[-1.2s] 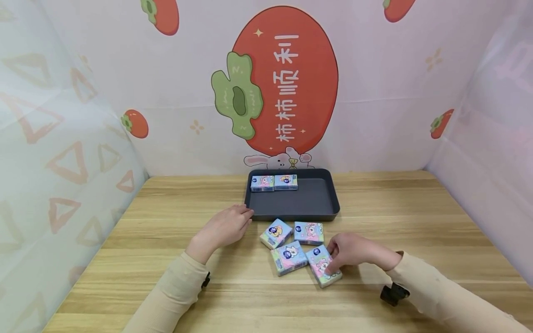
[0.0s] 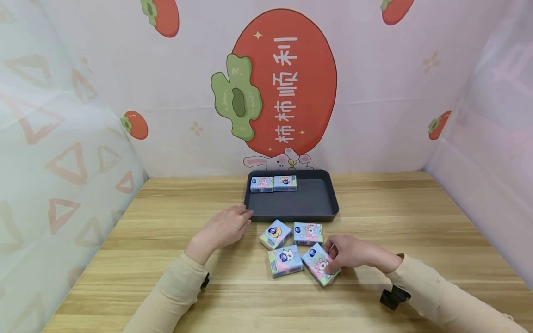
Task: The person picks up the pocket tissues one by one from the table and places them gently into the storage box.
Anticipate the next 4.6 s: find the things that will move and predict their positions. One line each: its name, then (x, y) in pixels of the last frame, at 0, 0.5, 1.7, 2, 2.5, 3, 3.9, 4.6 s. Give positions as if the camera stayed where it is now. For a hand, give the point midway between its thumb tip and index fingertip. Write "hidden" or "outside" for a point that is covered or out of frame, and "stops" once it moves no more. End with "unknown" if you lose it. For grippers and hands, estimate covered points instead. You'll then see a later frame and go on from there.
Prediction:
pastel pocket tissue pack with pink cartoon: (321, 265) (321, 262) (323, 239) (323, 231) (323, 218) (321, 208) (316, 196) (312, 186)
right hand: (323, 265) (324, 264) (326, 237) (325, 228) (324, 213) (322, 202) (317, 191) (314, 182)

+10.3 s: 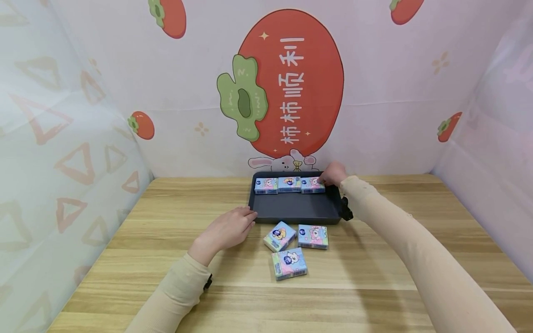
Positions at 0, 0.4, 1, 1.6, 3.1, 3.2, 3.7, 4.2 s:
right hand: (318, 181) (318, 181) (318, 175) (318, 176) (318, 206) (318, 209) (318, 220) (318, 228)

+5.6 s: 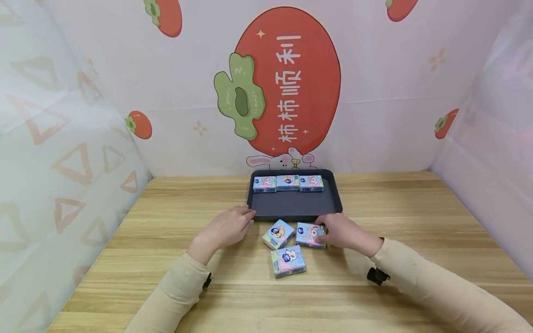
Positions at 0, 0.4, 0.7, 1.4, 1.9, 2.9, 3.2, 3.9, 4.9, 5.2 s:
pastel pocket tissue pack with pink cartoon: (311, 235) (311, 235) (311, 235) (310, 237) (309, 236) (311, 226) (309, 219) (302, 208) (287, 195) (283, 193)
right hand: (312, 235) (313, 236) (313, 236) (313, 234) (314, 231) (313, 219) (312, 212) (304, 201) (290, 188) (286, 187)

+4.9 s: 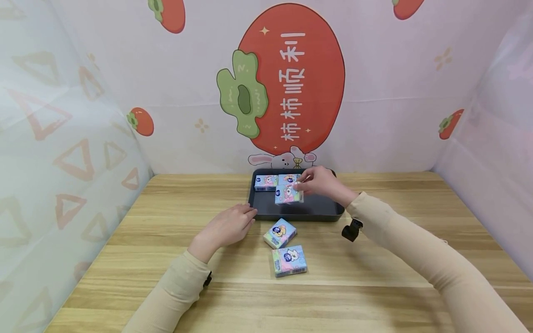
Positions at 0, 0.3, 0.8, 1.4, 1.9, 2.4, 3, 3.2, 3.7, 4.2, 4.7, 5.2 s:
pastel pocket tissue pack with pink cartoon: (289, 194) (285, 192) (281, 193) (278, 193) (275, 193) (271, 193) (267, 194) stops
right hand: (292, 187) (288, 186) (284, 186) (281, 186) (277, 187) (274, 186) (271, 187) (270, 189) (268, 188) (268, 189) (270, 188) (272, 186)

